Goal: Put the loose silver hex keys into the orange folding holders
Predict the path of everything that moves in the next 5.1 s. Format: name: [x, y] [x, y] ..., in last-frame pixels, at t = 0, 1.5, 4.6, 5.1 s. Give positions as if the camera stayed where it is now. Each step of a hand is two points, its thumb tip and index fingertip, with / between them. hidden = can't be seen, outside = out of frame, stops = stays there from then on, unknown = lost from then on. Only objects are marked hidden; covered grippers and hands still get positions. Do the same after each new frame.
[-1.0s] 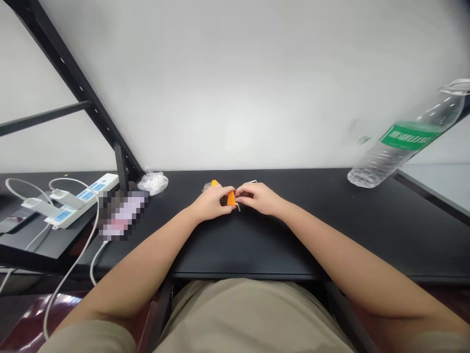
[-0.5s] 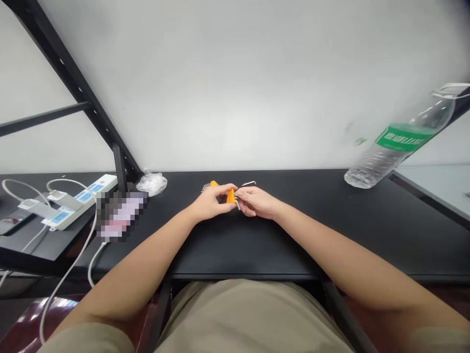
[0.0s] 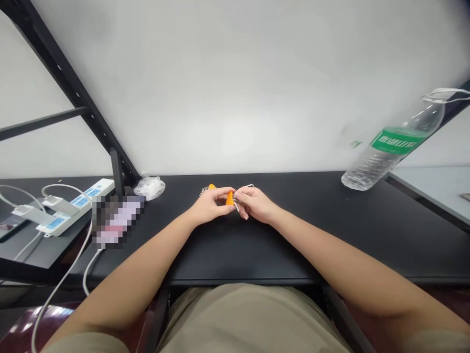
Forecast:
small silver hex key: hidden hidden [248, 183] [246, 194]
right hand: [236, 194]/[237, 203] [255, 199]/[255, 200] [252, 181]/[250, 175] [254, 193]/[254, 196]

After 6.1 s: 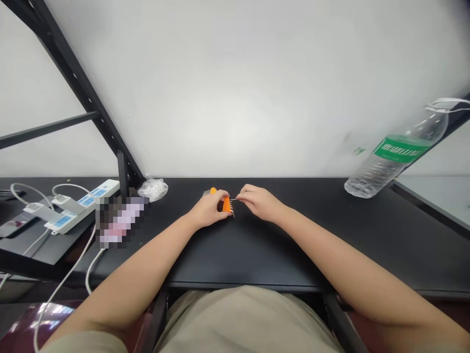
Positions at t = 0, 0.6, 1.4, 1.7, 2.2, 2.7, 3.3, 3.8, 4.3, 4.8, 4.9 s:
orange hex key holder: [227, 205] [232, 206] [233, 207] [231, 209] [229, 206] [229, 207] [229, 209] [233, 210] [238, 216] [234, 210] [233, 206]
small silver hex key: hidden hidden hidden [247, 201] [247, 206] [235, 200] [233, 201] [237, 204] hidden hidden hidden
left hand: [230, 215]/[231, 200] [235, 216]/[236, 200] [235, 216]/[237, 202] [233, 218]/[236, 201] [231, 216]/[235, 196] [233, 218]/[232, 201] [233, 219]/[231, 205] [238, 221]/[239, 204] [243, 229]/[246, 212] [238, 218]/[241, 196] [237, 215]/[239, 193]
right hand: [244, 200]/[236, 203] [236, 203]/[236, 203] [238, 204]/[238, 210] [249, 198]/[250, 195] [254, 210]/[253, 210] [244, 203]/[236, 204] [242, 206]/[235, 209] [239, 202]/[241, 197] [236, 216]/[249, 207] [236, 200]/[235, 203] [235, 198]/[231, 198]

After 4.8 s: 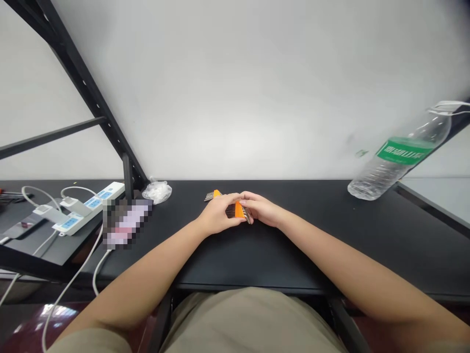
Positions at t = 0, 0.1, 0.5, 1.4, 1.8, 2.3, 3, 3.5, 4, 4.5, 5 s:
orange hex key holder: [239, 211] [238, 208] [238, 205] [262, 188] stops
orange hex key holder: [217, 193] [217, 193] [217, 193] [230, 201] [238, 206] [236, 207] [238, 208] [229, 209] [226, 207] stops
large silver hex key: hidden hidden hidden [236, 206] hidden hidden hidden [248, 214] [261, 220] [261, 220] [257, 220]
left hand: [243, 219]/[245, 198] [241, 216]/[243, 194] [241, 215]/[242, 191] [232, 209]/[233, 192] [240, 213]/[241, 203] [241, 215]/[236, 207] [243, 217]/[238, 208] [233, 218]/[229, 209] stops
right hand: [240, 201]/[239, 204] [239, 200]/[235, 199] [238, 208]/[234, 197] [241, 196]/[238, 191] [237, 195]/[235, 196] [236, 197]/[235, 200] [238, 193]/[238, 195] [246, 191]/[244, 194] [245, 199]/[245, 203] [252, 195]/[248, 195] [261, 211]/[261, 212]

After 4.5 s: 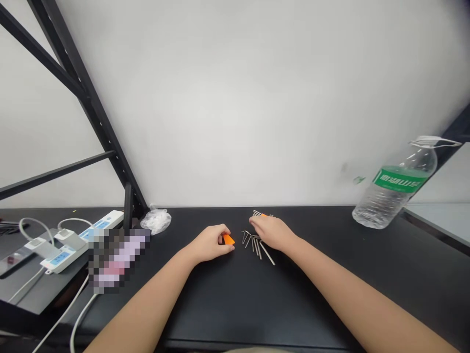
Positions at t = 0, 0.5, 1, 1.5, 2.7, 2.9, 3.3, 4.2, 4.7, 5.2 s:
large silver hex key: [267, 253] [262, 254] [255, 248] [256, 254] stops
right hand: [256, 225]/[252, 225] [266, 243]/[266, 245] [262, 241]/[254, 237] [255, 232]/[256, 233] [262, 239]/[257, 242] [264, 239]/[258, 244] [255, 235]/[248, 236] [264, 236]/[259, 239] [266, 241]/[260, 245] [256, 239]/[258, 238]

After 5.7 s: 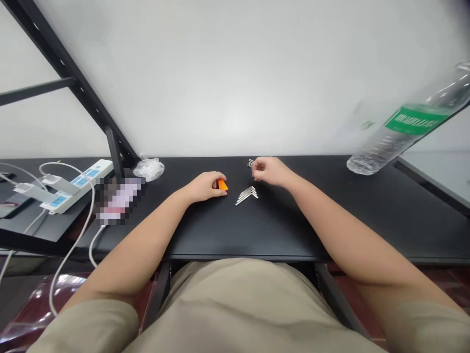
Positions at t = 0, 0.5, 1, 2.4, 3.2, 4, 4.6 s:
large silver hex key: [245, 198] [245, 198] [245, 198] [237, 188] [238, 192] [234, 179] [231, 185]
silver hex key: [244, 196] [244, 196] [244, 196] [237, 186] stops
silver hex key: [244, 194] [244, 194] [244, 194] [237, 185] stops
left hand: [227, 195]/[227, 183] [227, 195]/[227, 183] [227, 195]/[226, 183] [226, 194]/[227, 181] [223, 191]/[227, 176] [225, 187]/[226, 173] [226, 188]/[230, 171]
right hand: [256, 176]/[255, 175] [254, 183]/[256, 182] [259, 177]/[258, 174] [250, 187]/[244, 186] [252, 191]/[250, 192] [247, 178]/[244, 180] [234, 183]/[233, 181]

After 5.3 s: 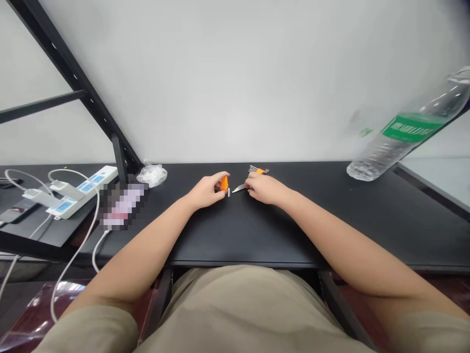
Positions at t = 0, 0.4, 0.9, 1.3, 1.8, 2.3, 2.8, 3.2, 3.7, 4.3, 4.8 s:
silver hex key: [239, 188] [239, 188] [239, 188] [239, 188] [240, 190] [242, 191] [243, 192] [234, 183] [232, 184] [227, 186] hidden
right hand: [251, 190]/[248, 191] [249, 190]/[251, 192] [246, 184]/[243, 187] [246, 183]/[241, 187] [243, 183]/[236, 184] [239, 188]/[236, 193] [254, 191]/[254, 193] [246, 184]/[243, 186] [245, 185]/[237, 189] [252, 187]/[247, 187] [254, 190]/[253, 192]

